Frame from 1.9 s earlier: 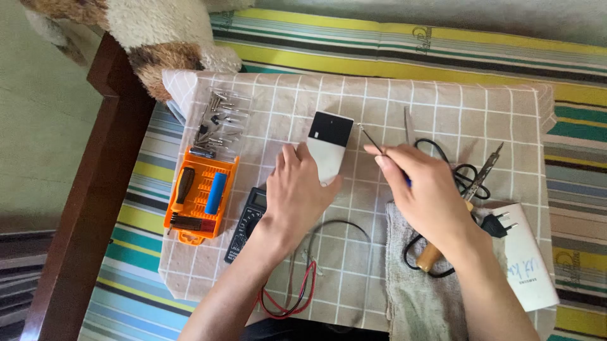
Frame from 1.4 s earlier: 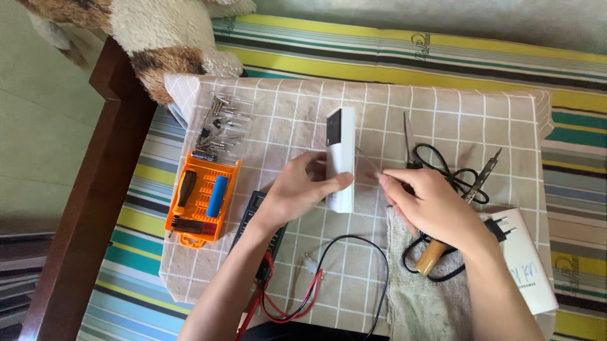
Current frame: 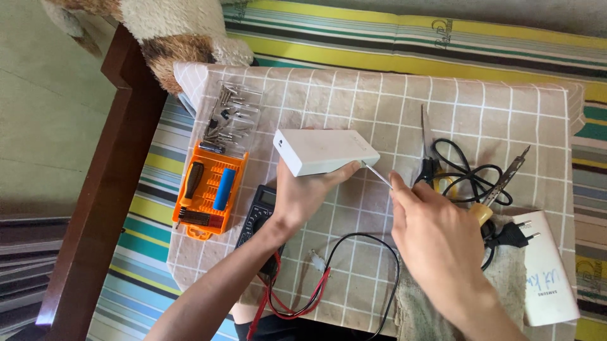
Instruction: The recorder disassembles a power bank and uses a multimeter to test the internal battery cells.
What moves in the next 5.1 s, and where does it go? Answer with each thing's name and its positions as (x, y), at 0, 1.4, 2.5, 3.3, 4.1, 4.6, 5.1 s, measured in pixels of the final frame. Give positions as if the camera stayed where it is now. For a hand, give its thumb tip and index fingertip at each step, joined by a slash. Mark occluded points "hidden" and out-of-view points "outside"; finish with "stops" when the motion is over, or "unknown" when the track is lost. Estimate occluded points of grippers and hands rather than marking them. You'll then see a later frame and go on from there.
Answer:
white power bank: (326, 152) (315, 157) (325, 150) (317, 148) (317, 150) (319, 151) (333, 165)
blue-handled screwdriver: (398, 191) (388, 209) (411, 205) (408, 210) (398, 207) (394, 206) (412, 222)
left hand: (357, 167)/(341, 140) (333, 184)/(324, 135) (349, 172)/(329, 136) (334, 164)/(324, 144) (332, 165)/(325, 147) (337, 171)/(328, 146) (351, 184)/(340, 159)
right hand: (404, 202)/(397, 183) (369, 215)/(359, 180) (395, 212)/(380, 190) (383, 209)/(367, 184) (379, 207)/(354, 183) (375, 207)/(349, 182) (397, 215)/(363, 197)

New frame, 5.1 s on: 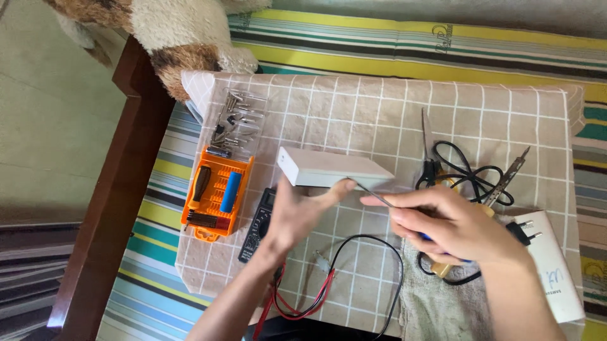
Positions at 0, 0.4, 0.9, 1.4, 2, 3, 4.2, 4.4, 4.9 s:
white power bank: (334, 170) (356, 180) (372, 198) (363, 190) (361, 184) (339, 176) (332, 162) (337, 158) (340, 150)
blue-handled screwdriver: (410, 223) (435, 230) (437, 231) (461, 224) (418, 199) (416, 196) (401, 223) (402, 218) (406, 224)
left hand: (351, 187)/(340, 163) (373, 204)/(357, 160) (381, 220)/(359, 185) (366, 207)/(349, 172) (345, 177)/(358, 169) (303, 164)/(355, 158) (302, 164)/(340, 144) (310, 158)/(355, 149) (311, 148)/(355, 139)
right hand: (395, 216)/(363, 199) (414, 231)/(387, 209) (422, 240)/(394, 227) (443, 234)/(410, 228) (379, 222)/(398, 176) (400, 194)/(386, 198) (381, 220)/(372, 202) (381, 209)/(372, 195) (387, 214)/(379, 197)

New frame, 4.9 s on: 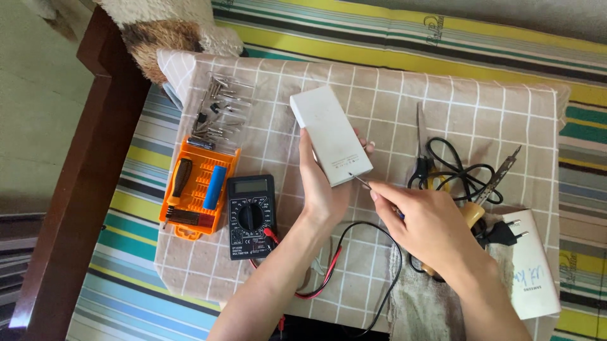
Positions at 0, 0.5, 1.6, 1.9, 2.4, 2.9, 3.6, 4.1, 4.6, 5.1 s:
white power bank: (331, 135) (329, 139) (318, 139) (317, 139) (317, 139) (325, 144) (355, 149) (357, 148) (362, 154) (354, 144)
blue-handled screwdriver: (397, 213) (391, 217) (376, 216) (385, 204) (395, 201) (421, 201) (441, 202) (453, 207) (464, 206) (434, 198)
left hand: (301, 133)/(347, 124) (299, 133)/(344, 120) (287, 139)/(334, 125) (286, 138)/(333, 124) (288, 137)/(334, 123) (290, 140)/(340, 121) (329, 140)/(373, 148) (359, 143)/(361, 140) (371, 150)/(349, 130) (375, 165)/(329, 121)
right hand: (378, 203)/(370, 185) (371, 210)/(358, 189) (357, 208)/(351, 194) (368, 198)/(365, 179) (378, 190)/(375, 174) (398, 192)/(383, 178) (420, 207)/(391, 181) (419, 216)/(386, 191) (443, 223)/(400, 189) (406, 217)/(377, 182)

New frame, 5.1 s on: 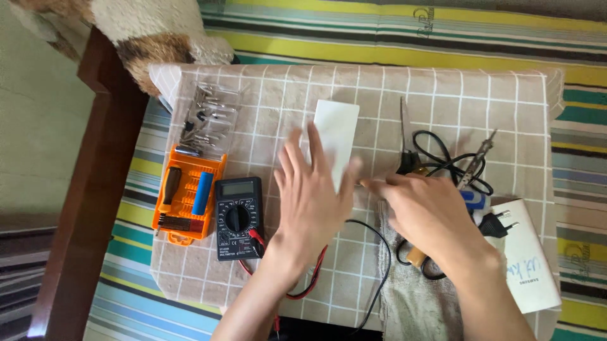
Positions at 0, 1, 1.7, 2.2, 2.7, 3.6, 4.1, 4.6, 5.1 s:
white power bank: (333, 144) (345, 144) (349, 157) (349, 154) (351, 161) (345, 162) (341, 154) stops
blue-handled screwdriver: (422, 192) (419, 189) (443, 175) (444, 173) (449, 172) (444, 173) (435, 176) (437, 181) (423, 181)
left hand: (356, 164)/(305, 124) (347, 185)/(310, 150) (340, 202)/(315, 151) (345, 201)/(313, 154) (346, 203)/(317, 161) (335, 193)/(311, 148) (357, 167)/(336, 137) (345, 181)/(338, 134) (339, 176)/(338, 137)
right hand: (395, 213)/(364, 180) (382, 190)/(371, 181) (405, 170)/(393, 161) (409, 168)/(399, 161) (418, 160)/(404, 148) (403, 158)/(403, 150) (394, 167)/(392, 159) (394, 176)/(390, 167) (381, 181)/(375, 170)

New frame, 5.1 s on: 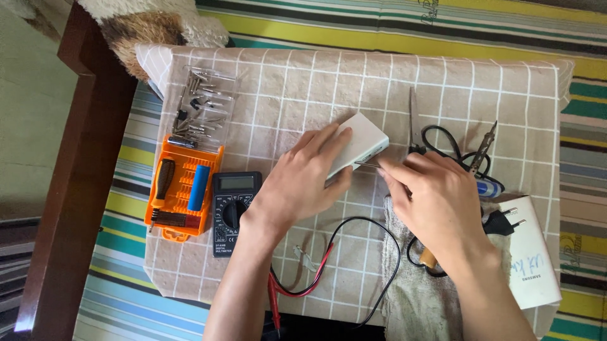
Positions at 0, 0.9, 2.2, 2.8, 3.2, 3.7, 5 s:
white power bank: (347, 149) (348, 145) (349, 144) (351, 147) (352, 146) (352, 147) (324, 159)
blue-handled screwdriver: (432, 177) (439, 185) (444, 179) (437, 172) (447, 176) (447, 181) (440, 178)
left hand: (344, 169)/(344, 128) (359, 166)/(345, 126) (362, 163)/(347, 126) (363, 163)/(350, 129) (362, 161)/(349, 129) (362, 163)/(349, 130) (326, 189)/(328, 133)
right hand: (387, 175)/(382, 163) (399, 168)/(397, 161) (405, 164)/(405, 154) (398, 164)/(399, 152) (402, 165)/(400, 152) (402, 166)/(400, 155) (398, 183)/(396, 174)

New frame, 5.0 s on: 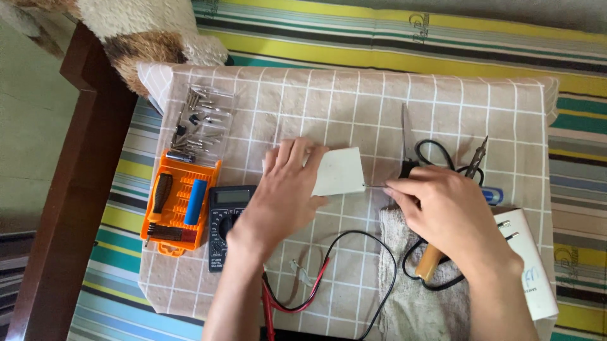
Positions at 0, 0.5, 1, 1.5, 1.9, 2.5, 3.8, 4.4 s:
white power bank: (321, 173) (311, 178) (313, 184) (310, 183) (307, 182) (305, 184) (307, 185) (311, 190)
blue-handled screwdriver: (433, 191) (423, 201) (417, 205) (424, 203) (427, 204) (424, 207) (423, 210) (437, 193)
left hand: (323, 202)/(324, 148) (327, 213)/(351, 167) (321, 225)/(345, 168) (319, 227)/(345, 172) (321, 221)/(345, 168) (319, 225)/(342, 169) (319, 226)/(346, 172) (337, 222)/(349, 175)
right hand: (393, 196)/(390, 188) (381, 211)/(374, 198) (377, 216)/(367, 204) (380, 202)/(372, 195) (389, 196)/(378, 188) (379, 200)/(374, 194) (377, 202)/(373, 194) (394, 184)/(391, 182)

